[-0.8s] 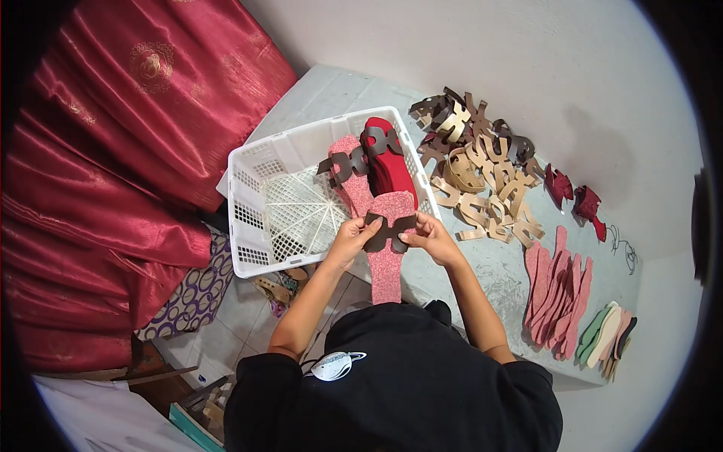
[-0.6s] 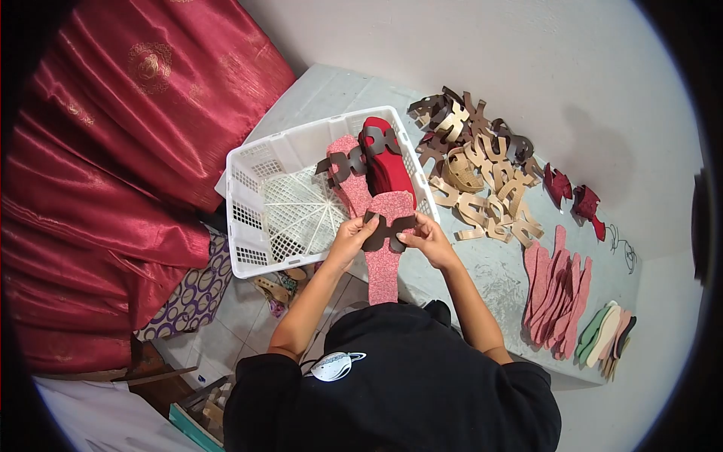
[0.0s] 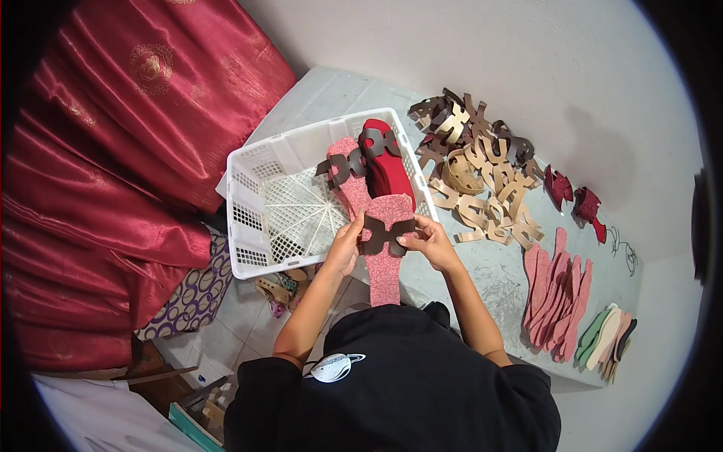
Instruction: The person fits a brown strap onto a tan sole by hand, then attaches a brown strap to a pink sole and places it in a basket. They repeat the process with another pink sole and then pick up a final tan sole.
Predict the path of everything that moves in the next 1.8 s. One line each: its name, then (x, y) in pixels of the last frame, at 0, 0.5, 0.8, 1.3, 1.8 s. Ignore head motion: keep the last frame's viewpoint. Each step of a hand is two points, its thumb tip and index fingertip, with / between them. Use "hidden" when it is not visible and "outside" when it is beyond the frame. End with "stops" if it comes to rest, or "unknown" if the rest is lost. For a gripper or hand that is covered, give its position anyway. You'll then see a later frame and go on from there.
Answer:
pink speckled sole: (385, 253) (383, 254) (386, 249) (377, 243) (367, 234)
dark brown H-shaped strap: (386, 236) (385, 236) (384, 229) (375, 223) (361, 214)
left hand: (358, 214)/(375, 222) (358, 218)/(363, 221) (381, 230)/(370, 222) (365, 221)/(357, 217) (352, 210)/(345, 209)
right hand: (401, 243)/(397, 218) (398, 242)/(400, 216) (398, 234)/(401, 208) (388, 226)/(389, 199) (377, 217)/(379, 191)

